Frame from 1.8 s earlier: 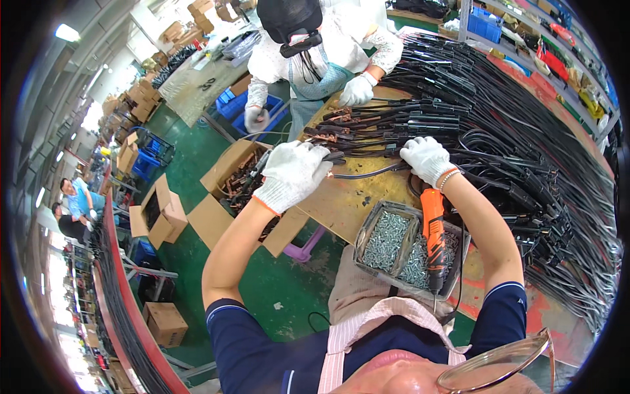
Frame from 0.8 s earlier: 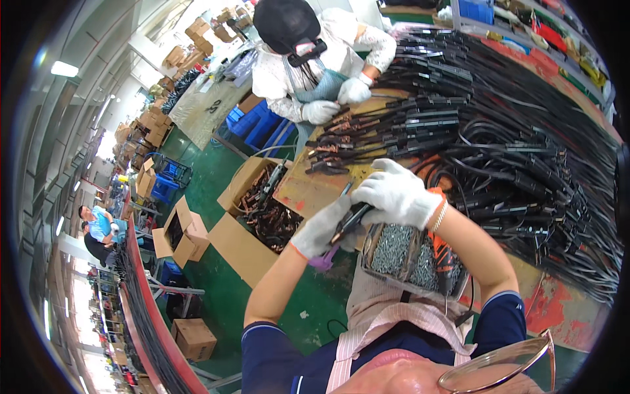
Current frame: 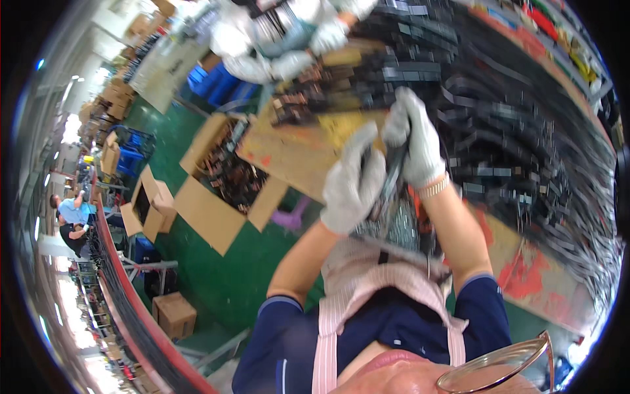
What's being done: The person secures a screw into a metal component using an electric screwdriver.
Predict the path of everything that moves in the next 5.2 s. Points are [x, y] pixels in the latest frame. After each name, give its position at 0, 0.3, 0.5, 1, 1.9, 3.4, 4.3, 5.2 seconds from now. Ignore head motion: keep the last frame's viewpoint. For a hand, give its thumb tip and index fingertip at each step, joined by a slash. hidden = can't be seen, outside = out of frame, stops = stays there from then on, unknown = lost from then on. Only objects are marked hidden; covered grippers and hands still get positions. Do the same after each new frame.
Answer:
orange electric screwdriver: [425, 219] [425, 219] [425, 219] [416, 189] [447, 177] [438, 152] [411, 149] [486, 185]
black electrode holder with cable: [392, 172] [393, 168] [395, 158] [343, 145] [349, 154] [351, 144] [353, 142] [348, 152]
left hand: [376, 159]/[370, 133] [380, 159]/[381, 138] [387, 173]/[380, 145] [360, 165]/[358, 163] [369, 156]/[366, 155] [323, 149]/[363, 155] [333, 151]/[368, 164] [324, 146]/[361, 165]
right hand: [407, 94]/[409, 114] [403, 92]/[401, 100] [407, 91]/[404, 98] [414, 196]/[429, 163] [448, 163]/[456, 138] [443, 136]/[453, 100] [399, 141]/[405, 102] [475, 173]/[492, 144]

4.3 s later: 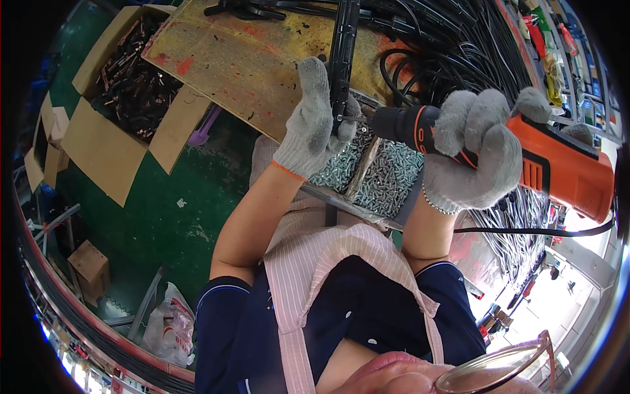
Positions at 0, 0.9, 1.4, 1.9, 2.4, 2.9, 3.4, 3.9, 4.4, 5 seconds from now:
orange electric screwdriver: [507, 153] [512, 198] [500, 205] [501, 214] [502, 213] [507, 209] [489, 181] [500, 211] [501, 208] [525, 230]
black electrode holder with cable: [343, 59] [334, 72] [325, 69] [328, 65] [331, 68] [355, 111] [349, 110] [356, 110] [359, 115] [349, 107]
left hand: [311, 64]/[349, 95] [303, 54]/[343, 94] [302, 55]/[342, 66] [302, 55]/[341, 62] [311, 57]/[348, 69] [383, 158]/[365, 134] [380, 167]/[339, 127] [381, 165]/[348, 125] [383, 165]/[352, 131] [371, 159]/[359, 130]
right hand: [505, 137]/[530, 94] [513, 186]/[537, 168] [499, 190]/[518, 181] [499, 197]/[517, 187] [502, 197]/[519, 185] [531, 210]/[531, 199] [517, 177]/[519, 163] [523, 207]/[543, 181] [497, 187]/[527, 167] [529, 213]/[559, 197]

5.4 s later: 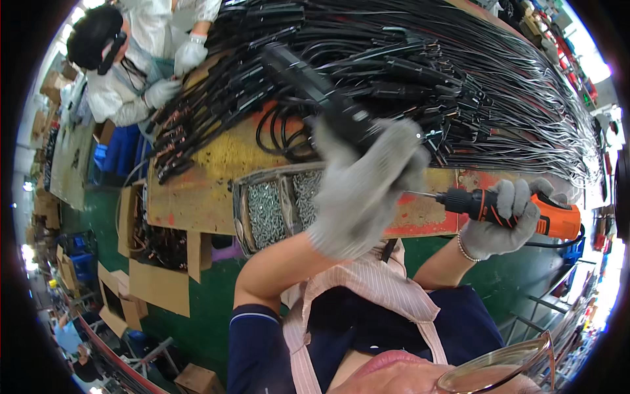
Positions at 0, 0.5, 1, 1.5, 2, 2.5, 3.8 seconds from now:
orange electric screwdriver: [512, 210] [503, 199] [308, 169] [314, 175] stops
black electrode holder with cable: [325, 98] [405, 78] hidden hidden hidden hidden hidden
black electrode holder with cable: [175, 167] [175, 167] [175, 167] [177, 165] [177, 177] [186, 184] [222, 186]
left hand: [409, 126]/[401, 122] [450, 105]/[435, 81] [196, 180]/[191, 177] [189, 175]/[187, 162] [183, 185]/[178, 181] [188, 190]/[180, 185] [212, 204]/[223, 196]
right hand: [530, 211]/[551, 193] [518, 192]/[521, 170] [302, 179]/[305, 131] [312, 183]/[303, 153] [274, 132]/[255, 106] [255, 124]/[246, 121] [243, 163]/[223, 130]

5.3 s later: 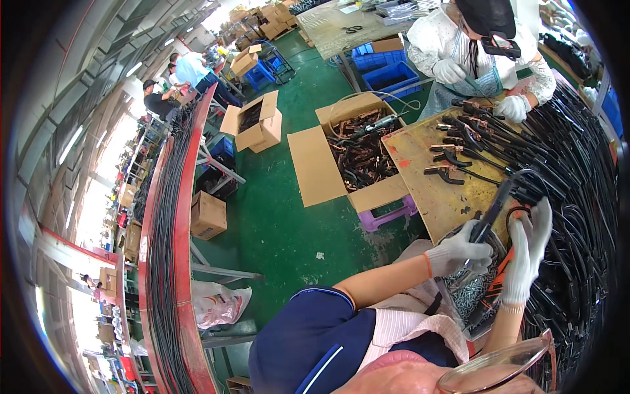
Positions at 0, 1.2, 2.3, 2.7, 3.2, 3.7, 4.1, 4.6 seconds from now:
orange electric screwdriver: [502, 276] [537, 318] [524, 282] [521, 276] [519, 270] [526, 275] [546, 283] [543, 249]
black electrode holder with cable: [489, 217] [497, 212] [479, 205] [479, 206] [479, 206] [480, 206] [486, 199] [486, 205]
left hand: [492, 249]/[488, 228] [492, 249]/[492, 232] [486, 210]/[488, 220] [487, 217]/[486, 226] [490, 217]/[489, 220] [489, 216]/[486, 221] [484, 203]/[484, 223] [467, 191]/[483, 221]
right hand: [524, 225]/[543, 204] [551, 321]/[565, 287] [542, 280]/[559, 265] [528, 274]/[535, 268] [522, 272]/[545, 254] [533, 274]/[555, 258] [576, 274]/[590, 264] [570, 241]/[578, 232]

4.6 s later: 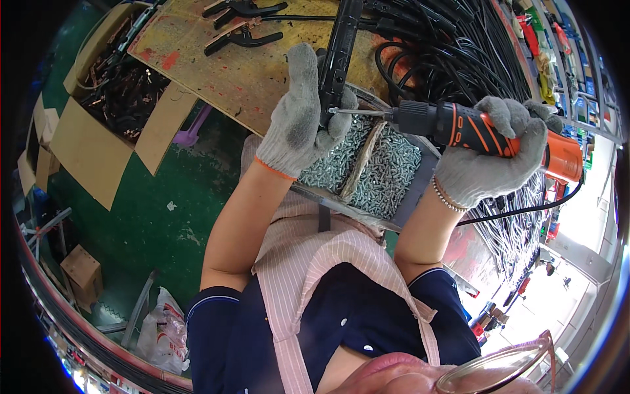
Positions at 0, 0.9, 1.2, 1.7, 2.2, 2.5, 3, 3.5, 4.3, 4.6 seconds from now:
orange electric screwdriver: [492, 133] [497, 143] [505, 134] [492, 214] [480, 200] [488, 208] [522, 188] [516, 136] [515, 110] [507, 93]
left hand: [295, 50]/[342, 84] [300, 54]/[346, 81] [299, 47]/[350, 98] [328, 56]/[339, 98] [346, 76]/[342, 94] [347, 77]/[357, 86] [356, 97]/[358, 91] [362, 103]/[335, 70] [373, 99]/[336, 76] [368, 104]/[336, 78]
right hand: [538, 130]/[543, 114] [502, 102]/[528, 96] [470, 89]/[482, 81] [503, 207]/[524, 188] [482, 182]/[505, 170] [507, 201]/[522, 184] [565, 200]/[576, 185] [555, 134]/[570, 108] [527, 88]/[552, 71] [503, 55]/[537, 50]

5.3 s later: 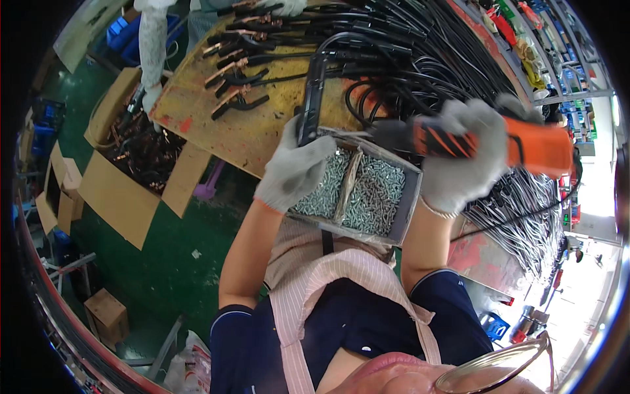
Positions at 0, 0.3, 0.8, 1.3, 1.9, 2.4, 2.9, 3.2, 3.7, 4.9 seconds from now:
orange electric screwdriver: [482, 143] [444, 166] [391, 182] stops
black electrode holder with cable: [311, 98] [258, 109] [264, 143] stops
black electrode holder with cable: [238, 101] [238, 101] [238, 101] [236, 96] [240, 79] [250, 39] [253, 54] [255, 59] [245, 46] [250, 50]
left hand: [329, 142]/[315, 124] [238, 150]/[235, 113] [228, 157]/[230, 129] [234, 109]/[238, 98] [240, 96]/[235, 88] [258, 38]/[247, 25] [265, 61]/[249, 49] [272, 65]/[255, 53] [253, 49]/[245, 35] [248, 49]/[242, 37]
right hand: [492, 113]/[506, 95] [442, 164]/[451, 134] [393, 185]/[413, 158] [359, 73]/[354, 68] [354, 77]/[344, 66] [352, 67]/[352, 60] [329, 93]/[321, 53] [336, 87]/[330, 65] [336, 88]/[339, 64] [314, 83]/[313, 61]

